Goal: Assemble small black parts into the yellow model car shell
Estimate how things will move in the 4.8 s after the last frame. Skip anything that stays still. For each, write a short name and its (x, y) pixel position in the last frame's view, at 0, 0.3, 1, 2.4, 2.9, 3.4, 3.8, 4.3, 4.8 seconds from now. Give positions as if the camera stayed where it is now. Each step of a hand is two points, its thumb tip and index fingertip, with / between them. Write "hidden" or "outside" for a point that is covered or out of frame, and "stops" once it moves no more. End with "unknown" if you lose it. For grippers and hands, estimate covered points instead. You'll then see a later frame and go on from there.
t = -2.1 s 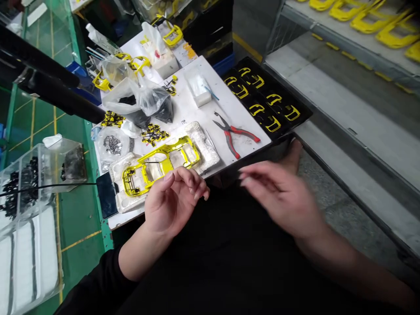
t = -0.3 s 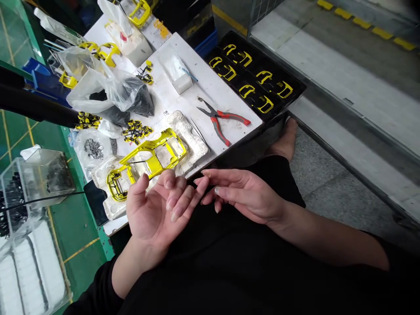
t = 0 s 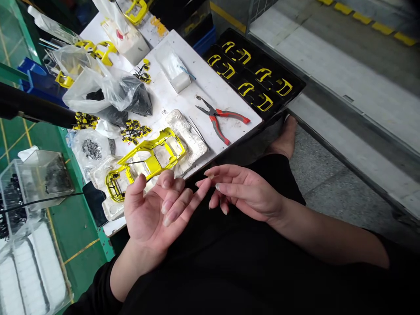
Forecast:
white cloth: (107, 129) (107, 129) (107, 129) (98, 138) (74, 146) outside (172, 201) (232, 178) (219, 191)
left hand: (144, 170)/(162, 192) (144, 182)/(174, 198) (154, 231)/(193, 219) (101, 140)/(105, 138) (117, 135)/(110, 133) outside (156, 160)/(158, 163) (123, 174)/(156, 187) (121, 191)/(169, 204)
right hand: (216, 188)/(206, 174) (211, 180)/(202, 176) (202, 182)/(199, 179) unknown

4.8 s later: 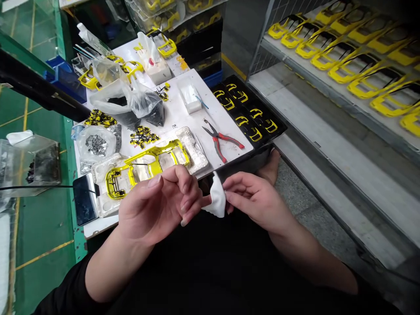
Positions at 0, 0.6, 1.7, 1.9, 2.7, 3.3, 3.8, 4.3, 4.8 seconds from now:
white cloth: (217, 197) (211, 197) (213, 194) (218, 194) (217, 191) (222, 197) (208, 199) stops
left hand: (163, 175)/(185, 195) (181, 222)/(204, 222) (150, 186)/(181, 199) (137, 182)/(173, 201) (217, 204)/(214, 198) (223, 200)/(217, 188) (211, 186)/(203, 187) stops
right hand: (221, 195)/(222, 189) (218, 203)/(212, 206) (224, 198)/(218, 201) (223, 194)/(220, 195) (227, 196)/(221, 194) (230, 195)/(223, 189) (217, 196)/(215, 191) (215, 201)/(214, 203) (220, 210)/(216, 198)

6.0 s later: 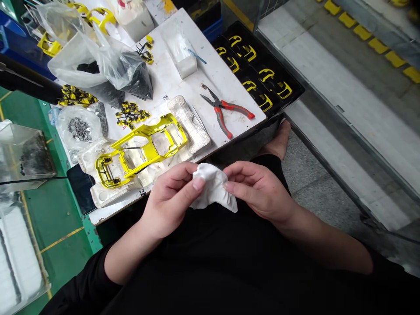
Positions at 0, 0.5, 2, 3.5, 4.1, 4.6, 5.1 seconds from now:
white cloth: (213, 187) (216, 186) (218, 181) (94, 112) (99, 119) stops
left hand: (205, 179)/(205, 180) (215, 183)/(217, 186) (205, 177)/(215, 173) (101, 126)/(107, 116) (64, 178)/(69, 172) (109, 192)/(86, 185) (108, 195)/(87, 186)
right hand: (223, 186)/(220, 178) (221, 187)/(220, 177) (235, 169)/(235, 164) (219, 192)/(210, 178) (210, 180)/(203, 174) unknown

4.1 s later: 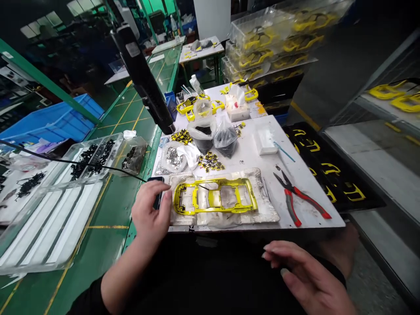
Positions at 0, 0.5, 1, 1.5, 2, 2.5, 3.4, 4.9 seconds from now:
metal tweezers: (267, 190) (267, 190) (267, 190) (272, 187) (281, 181) (278, 179) (256, 183) (208, 214)
small silver metal plate: hidden hidden hidden hidden hidden (177, 154) (176, 170) (197, 213)
left hand: (169, 191)/(172, 187) (175, 212)/(169, 199) (172, 214)/(169, 201) (168, 163)/(167, 162) (175, 161)/(177, 165) (175, 156)/(178, 158) (176, 172)/(176, 169) (197, 221)/(183, 204)

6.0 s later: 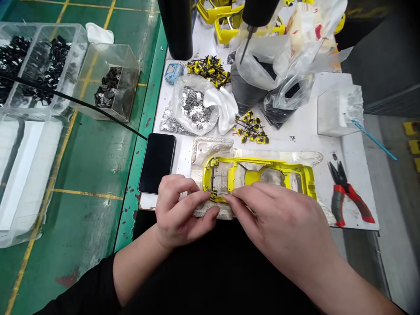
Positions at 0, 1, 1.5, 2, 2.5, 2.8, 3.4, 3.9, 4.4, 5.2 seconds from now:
metal tweezers: (224, 196) (223, 195) (224, 192) (293, 201) (307, 210) (299, 207) (293, 206) (306, 210) (305, 226) (287, 233)
small silver metal plate: hidden hidden hidden hidden hidden (188, 98) (192, 104) (238, 152) (294, 229) (285, 237)
left hand: (215, 205)/(211, 195) (208, 199)/(213, 196) (204, 195)/(210, 195) (203, 120)/(197, 125) (193, 110)/(192, 110) (190, 102)/(191, 97) (193, 104)/(189, 99) (243, 156)/(250, 151) (292, 233)/(300, 230) (275, 234)/(282, 239)
right hand: (233, 196)/(239, 204) (232, 195)/(241, 209) (240, 195)/(247, 207) (305, 204)/(299, 211) (318, 213)/(304, 213) (315, 213)/(294, 211) (306, 211)/(292, 212) (323, 217)/(307, 215) (318, 231)/(314, 235) (303, 233)/(294, 242)

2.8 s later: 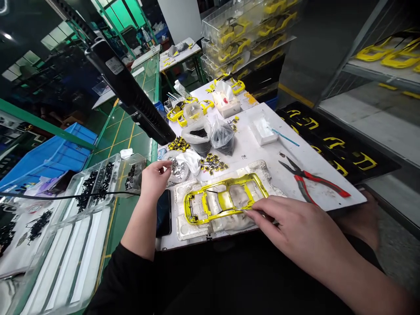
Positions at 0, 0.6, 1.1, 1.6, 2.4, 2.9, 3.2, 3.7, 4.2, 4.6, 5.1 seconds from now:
metal tweezers: (251, 208) (248, 209) (245, 207) (240, 219) (232, 229) (207, 209) (201, 197) (198, 197) (199, 198) (200, 198) (260, 172)
small silver metal plate: (171, 165) (173, 167) (188, 188) (225, 222) (223, 229) (199, 210) (189, 197) stops
left hand: (170, 168)/(172, 164) (172, 168)/(169, 167) (189, 189)/(189, 186) (225, 225)/(224, 221) (220, 231)/(220, 231) (184, 211)/(182, 204) (184, 204)/(185, 206) (184, 205)/(186, 203) (186, 206)/(190, 201) stops
right hand: (253, 208)/(253, 213) (250, 208)/(252, 214) (250, 208)/(247, 211) (245, 219)/(242, 222) (236, 224)/(235, 233) (211, 206)/(215, 212) (204, 195)/(211, 200) (200, 196)/(210, 201) (201, 196)/(210, 201) (202, 196)/(211, 201) (267, 177)/(263, 172)

